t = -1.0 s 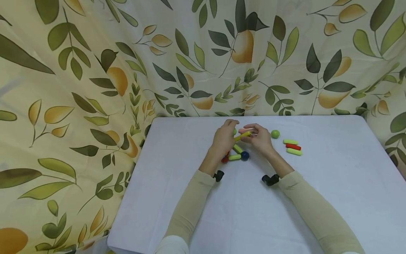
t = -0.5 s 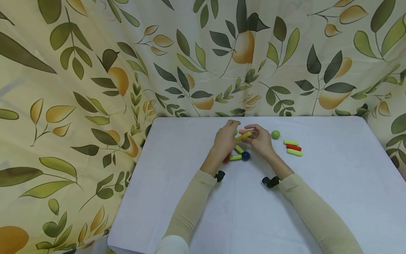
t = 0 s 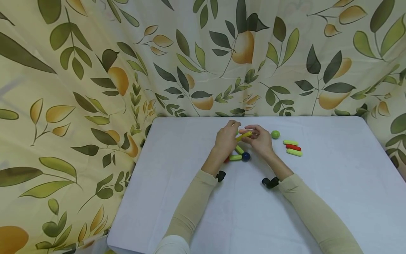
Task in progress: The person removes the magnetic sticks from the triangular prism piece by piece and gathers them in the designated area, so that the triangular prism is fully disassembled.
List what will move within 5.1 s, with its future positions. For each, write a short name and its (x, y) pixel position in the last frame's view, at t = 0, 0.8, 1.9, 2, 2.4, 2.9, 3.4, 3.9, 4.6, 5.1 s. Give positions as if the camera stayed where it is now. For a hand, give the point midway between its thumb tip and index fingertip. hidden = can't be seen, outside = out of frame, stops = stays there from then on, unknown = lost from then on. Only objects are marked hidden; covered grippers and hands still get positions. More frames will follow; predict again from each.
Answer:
long yellow magnetic stick: (244, 136) (252, 133) (248, 134) stops
left hand: (245, 131) (243, 132) (237, 133) (237, 133) (237, 134) (235, 136) (235, 136) (236, 134) (236, 139) (238, 140)
right hand: (251, 134) (260, 130) (257, 133) (257, 133) (250, 126) (240, 130) (241, 131) (240, 131) (241, 129) (244, 128)

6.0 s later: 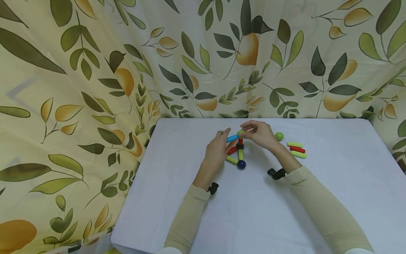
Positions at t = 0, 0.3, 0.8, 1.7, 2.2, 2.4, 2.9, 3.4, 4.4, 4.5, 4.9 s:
green magnetic ball: (241, 133) (241, 134) (240, 134) (241, 134) (244, 130) (245, 130) (245, 129) (255, 127) (282, 129) (285, 130) (289, 135)
short blue magnetic stick: (232, 138) (231, 139) (237, 136) (238, 134) (239, 133) (240, 134) (239, 133) (239, 134) (237, 134) (237, 134) (234, 134)
left hand: (235, 139) (239, 133) (249, 129) (250, 127) (249, 127) (250, 128) (251, 126) (251, 127) (246, 128) stops
right hand: (247, 130) (247, 131) (247, 130) (250, 127) (254, 122) (254, 123) (255, 122) (263, 121) (290, 124) (292, 125) (296, 131)

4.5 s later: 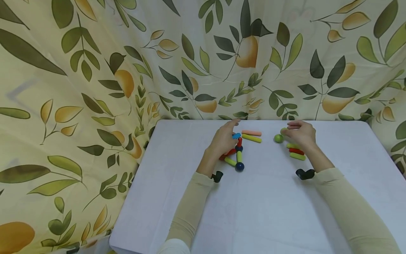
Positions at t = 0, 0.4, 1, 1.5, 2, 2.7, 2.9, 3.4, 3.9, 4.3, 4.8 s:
short blue magnetic stick: (237, 135) (233, 136) (231, 137) (229, 138) (229, 138) (228, 138) (228, 138) (227, 139) (229, 139) (244, 129) (270, 139)
left hand: (245, 130) (245, 130) (243, 135) (240, 135) (234, 139) (231, 138) (229, 137) (227, 137) (229, 137) stops
right hand: (291, 127) (296, 133) (294, 133) (291, 125) (270, 125) (241, 132) (239, 131) (237, 131) (242, 130) (256, 124) (282, 136)

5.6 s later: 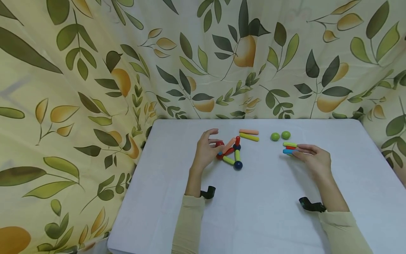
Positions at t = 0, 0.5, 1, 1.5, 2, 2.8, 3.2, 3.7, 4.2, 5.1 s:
short blue magnetic stick: (289, 151) (296, 158) stops
red magnetic ball: (219, 145) (219, 145) (220, 145) (219, 145) (219, 145) (219, 145) (220, 138) (236, 132) (256, 128) (281, 127)
right hand: (301, 148) (308, 154) (304, 149) (262, 139) (232, 140) (224, 140) (225, 135) (241, 129) (261, 125) (285, 124)

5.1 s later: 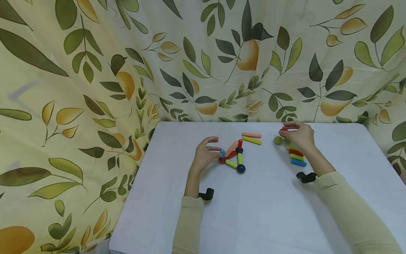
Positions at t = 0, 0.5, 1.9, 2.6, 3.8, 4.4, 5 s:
red magnetic ball: (284, 130) (296, 131) (295, 134) stops
left hand: (228, 146) (228, 146) (229, 146) (235, 142) (247, 140) stops
right hand: (288, 128) (301, 127) (305, 130) (276, 128) (246, 140) (252, 136) (256, 133)

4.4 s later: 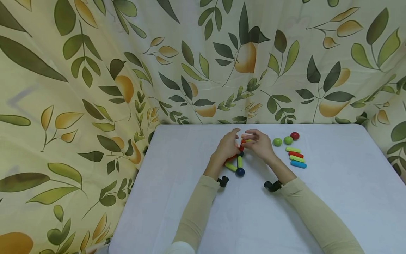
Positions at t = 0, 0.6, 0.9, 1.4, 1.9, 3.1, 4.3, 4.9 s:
short red magnetic stick: (242, 145) (243, 143) (251, 134) (273, 135) (287, 143) (297, 166) stops
left hand: (247, 140) (247, 140) (247, 140) (246, 139) (237, 140) (229, 150) stops
right hand: (251, 138) (255, 135) (264, 127) (287, 130) (301, 138) (311, 158) (249, 148) (230, 152)

